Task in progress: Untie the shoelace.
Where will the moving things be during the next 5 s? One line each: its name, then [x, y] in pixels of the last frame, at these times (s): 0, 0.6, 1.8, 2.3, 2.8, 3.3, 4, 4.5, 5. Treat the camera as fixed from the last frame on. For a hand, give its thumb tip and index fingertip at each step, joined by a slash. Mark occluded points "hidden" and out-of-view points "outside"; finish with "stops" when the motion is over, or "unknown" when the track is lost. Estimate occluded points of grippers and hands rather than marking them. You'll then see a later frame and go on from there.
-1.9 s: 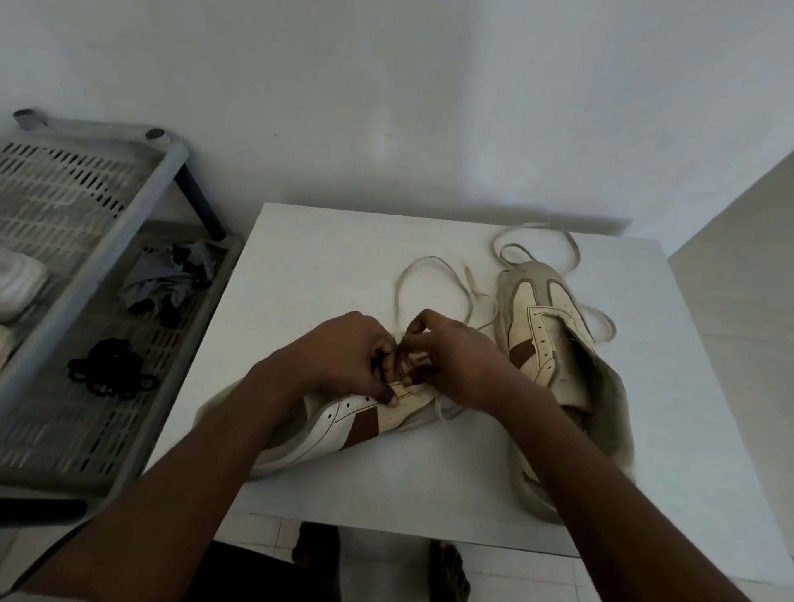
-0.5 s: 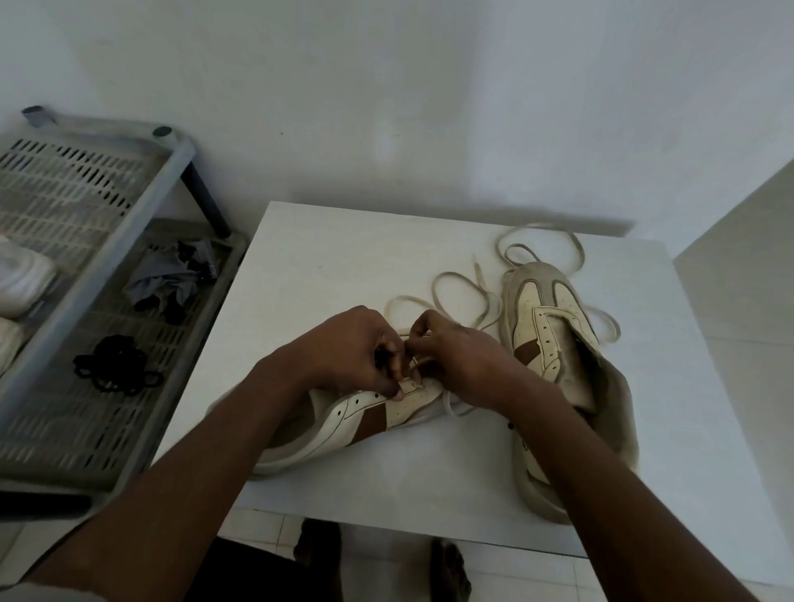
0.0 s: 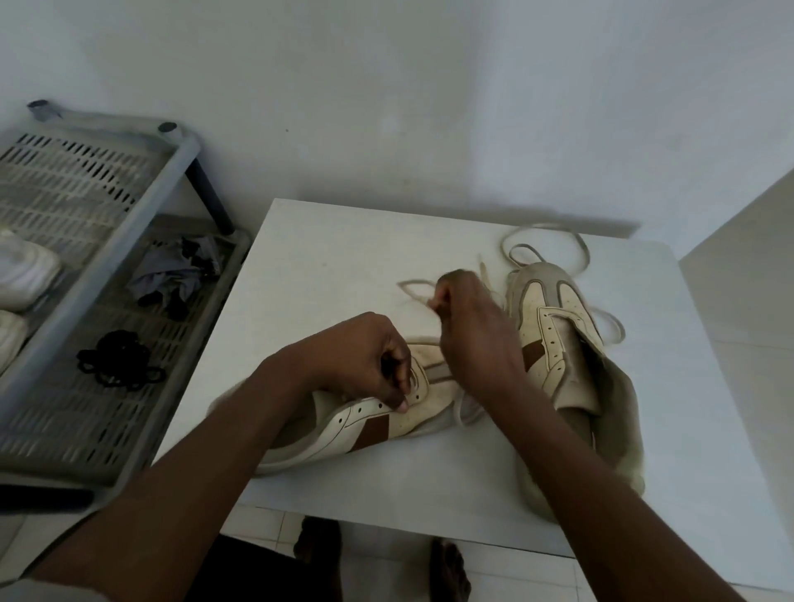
beige sneaker with brown stripe: [347, 420] [355, 393] [313, 347] stops
beige shoelace: [428, 293] [486, 307] [448, 343] [411, 266] [396, 263] [392, 258] [396, 241] [400, 270] [391, 268]
beige shoelace: [546, 248] [546, 248] [546, 248] [546, 248] [519, 248] [477, 244] [406, 231] [415, 277] [403, 274]
left hand: [405, 408]/[401, 392] [388, 370]/[390, 361] [415, 319]/[422, 295] [405, 273]/[428, 264] [390, 246]/[408, 259] [392, 248]/[406, 256] [434, 248]/[431, 237] [397, 242]/[415, 251] [380, 242]/[389, 243]
right hand: [440, 301]/[436, 298] [597, 230]/[596, 221] [452, 323]/[446, 323] [431, 258]/[424, 242] [505, 259]/[531, 256] [478, 245]/[478, 248] [420, 241]/[412, 224] [414, 321]/[406, 257] [388, 314]/[382, 290]

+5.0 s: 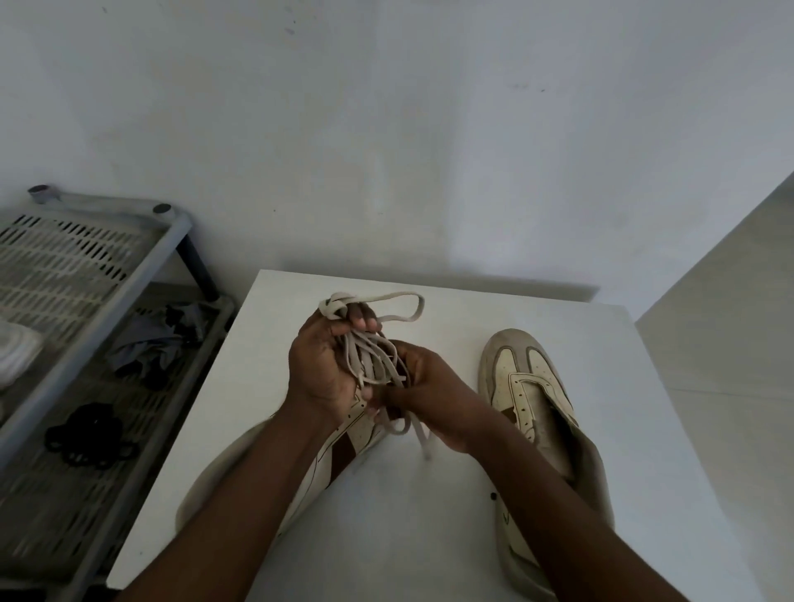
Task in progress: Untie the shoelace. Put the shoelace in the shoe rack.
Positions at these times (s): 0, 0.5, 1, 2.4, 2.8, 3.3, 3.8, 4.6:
beige shoelace: [367, 348] [434, 319] [410, 340] [345, 331] [299, 323] [324, 320] [223, 287] [73, 284]
beige shoelace: [377, 357] [446, 323] [415, 342] [353, 340] [306, 336] [322, 324] [210, 287] [48, 289]
left hand: [356, 325]/[364, 328] [360, 348]/[380, 325] [405, 346]/[427, 331] [347, 327]/[356, 309] [303, 310]/[301, 323] [337, 319]/[349, 324] [250, 306]/[268, 291] [108, 331]/[129, 337]
right hand: [365, 390]/[359, 366] [461, 316]/[452, 297] [426, 337]/[400, 304] [380, 354]/[376, 310] [412, 351]/[395, 360] [343, 305]/[334, 296] [236, 293]/[245, 277] [65, 262]/[69, 286]

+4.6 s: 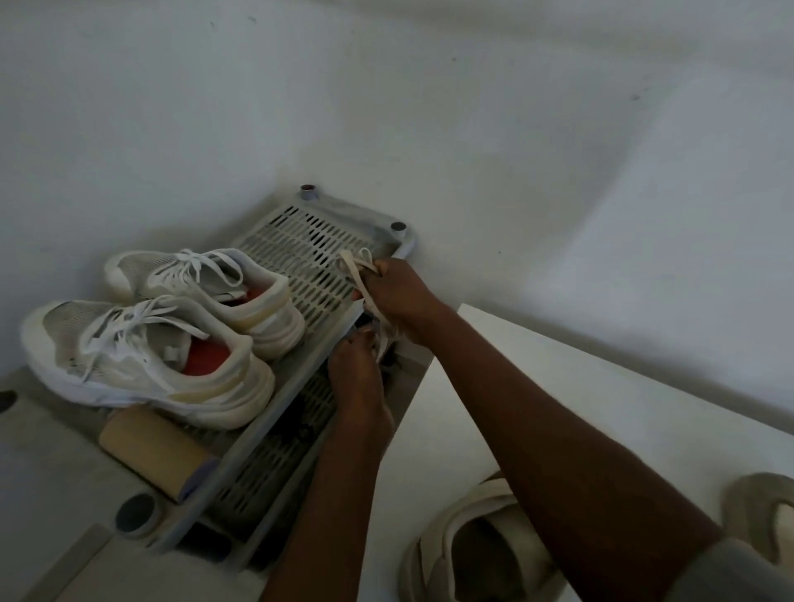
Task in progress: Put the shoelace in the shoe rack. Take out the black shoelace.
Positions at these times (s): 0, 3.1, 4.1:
beige shoelace: [366, 292] [326, 385] [326, 385]
black shoelaces: [293, 420] [381, 402] [660, 518]
left hand: [370, 339]/[375, 346] [387, 386]/[389, 379] [651, 481]/[669, 481]
right hand: [360, 269]/[354, 290] [370, 360]/[371, 374] [728, 491]/[719, 464]

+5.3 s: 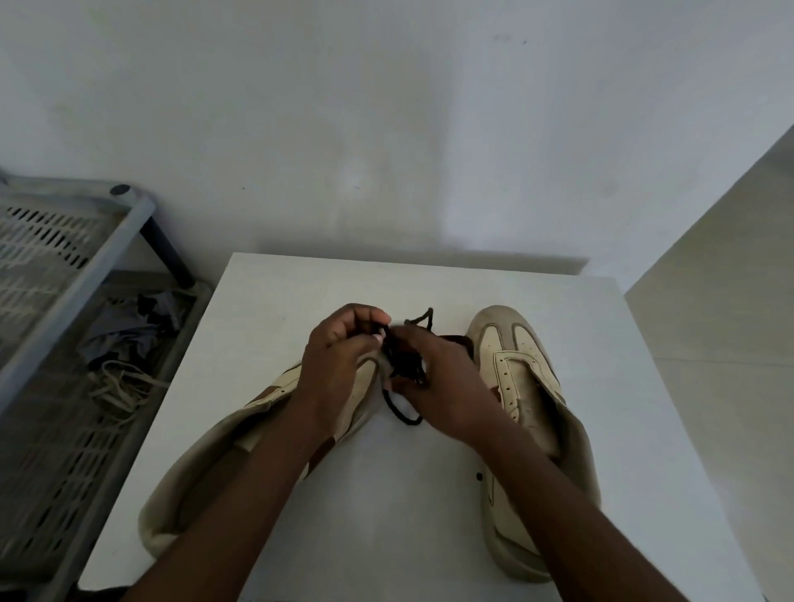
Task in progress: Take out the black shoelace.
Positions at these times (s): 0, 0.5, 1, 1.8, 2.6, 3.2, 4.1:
black shoelaces: [406, 360] [396, 356] [412, 351] [400, 359] [363, 367] [410, 290] [396, 304]
left hand: [378, 342]/[392, 323] [377, 319]/[374, 300] [226, 266]/[218, 242] [226, 294]/[220, 263] [305, 280]/[330, 290] [323, 295]/[327, 279] [272, 282]/[279, 283]
right hand: [393, 374]/[385, 335] [374, 381]/[376, 351] [468, 332]/[456, 322] [541, 245]/[511, 249] [401, 384]/[427, 327] [452, 292]/[447, 265] [501, 275]/[490, 237]

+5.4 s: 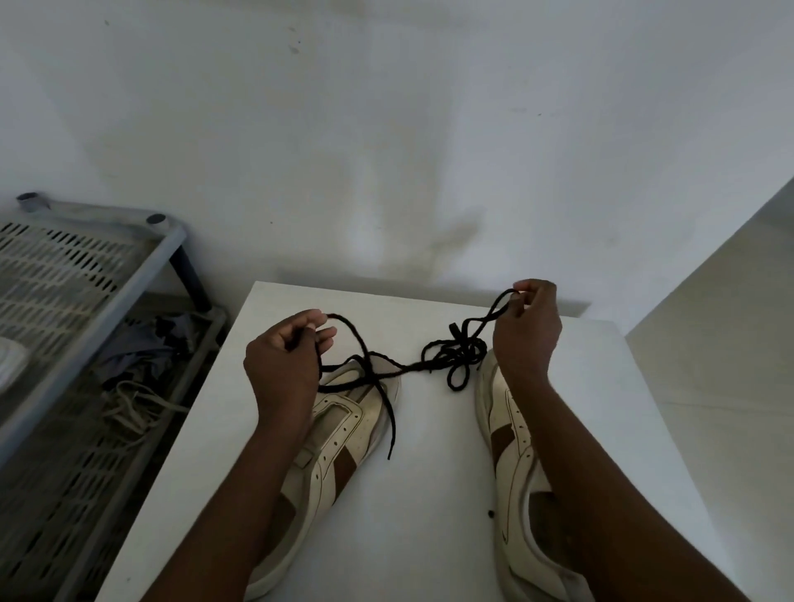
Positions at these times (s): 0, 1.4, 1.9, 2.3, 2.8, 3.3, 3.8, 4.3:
black shoelaces: [428, 356] [419, 310] [427, 321] [437, 310] [435, 256] [355, 340] [432, 341] [433, 403]
left hand: [307, 327]/[320, 314] [303, 318]/[315, 293] [424, 394]/[428, 341] [442, 378]/[379, 288] [333, 315]/[352, 330] [315, 224]/[327, 259] [355, 347]/[359, 361] [369, 371]/[383, 402]
right hand: [526, 302]/[520, 286] [474, 196]/[421, 212] [495, 168]/[442, 150] [522, 48]/outside outside [362, 282]/[358, 243] [484, 274]/[475, 279] [422, 436]/[440, 366]

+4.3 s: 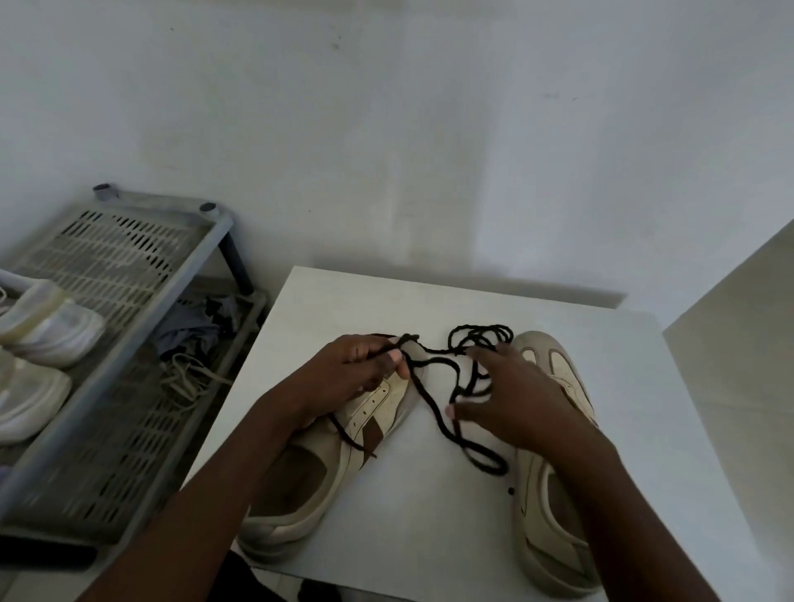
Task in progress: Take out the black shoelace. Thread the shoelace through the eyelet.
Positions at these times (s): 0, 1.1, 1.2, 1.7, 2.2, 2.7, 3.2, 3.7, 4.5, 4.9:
black shoelaces: [457, 379] [472, 368] [473, 367] [461, 387] [466, 392] [475, 364] stops
left hand: [397, 345]/[409, 375] [429, 379]/[428, 393] [427, 369]/[418, 393] [384, 381]/[386, 372] [388, 340]/[400, 342] [394, 423]/[387, 404] [396, 435]/[400, 419] [376, 412]/[397, 411] [390, 407]/[402, 408] [376, 388]/[381, 390]
right hand: [445, 410]/[465, 346] [407, 401]/[396, 360] [418, 386]/[405, 361] [430, 355]/[436, 371] [453, 361]/[449, 349] [412, 395]/[406, 395] [421, 419]/[408, 416] [425, 423]/[415, 404] [403, 422]/[418, 417] [399, 431]/[406, 396]

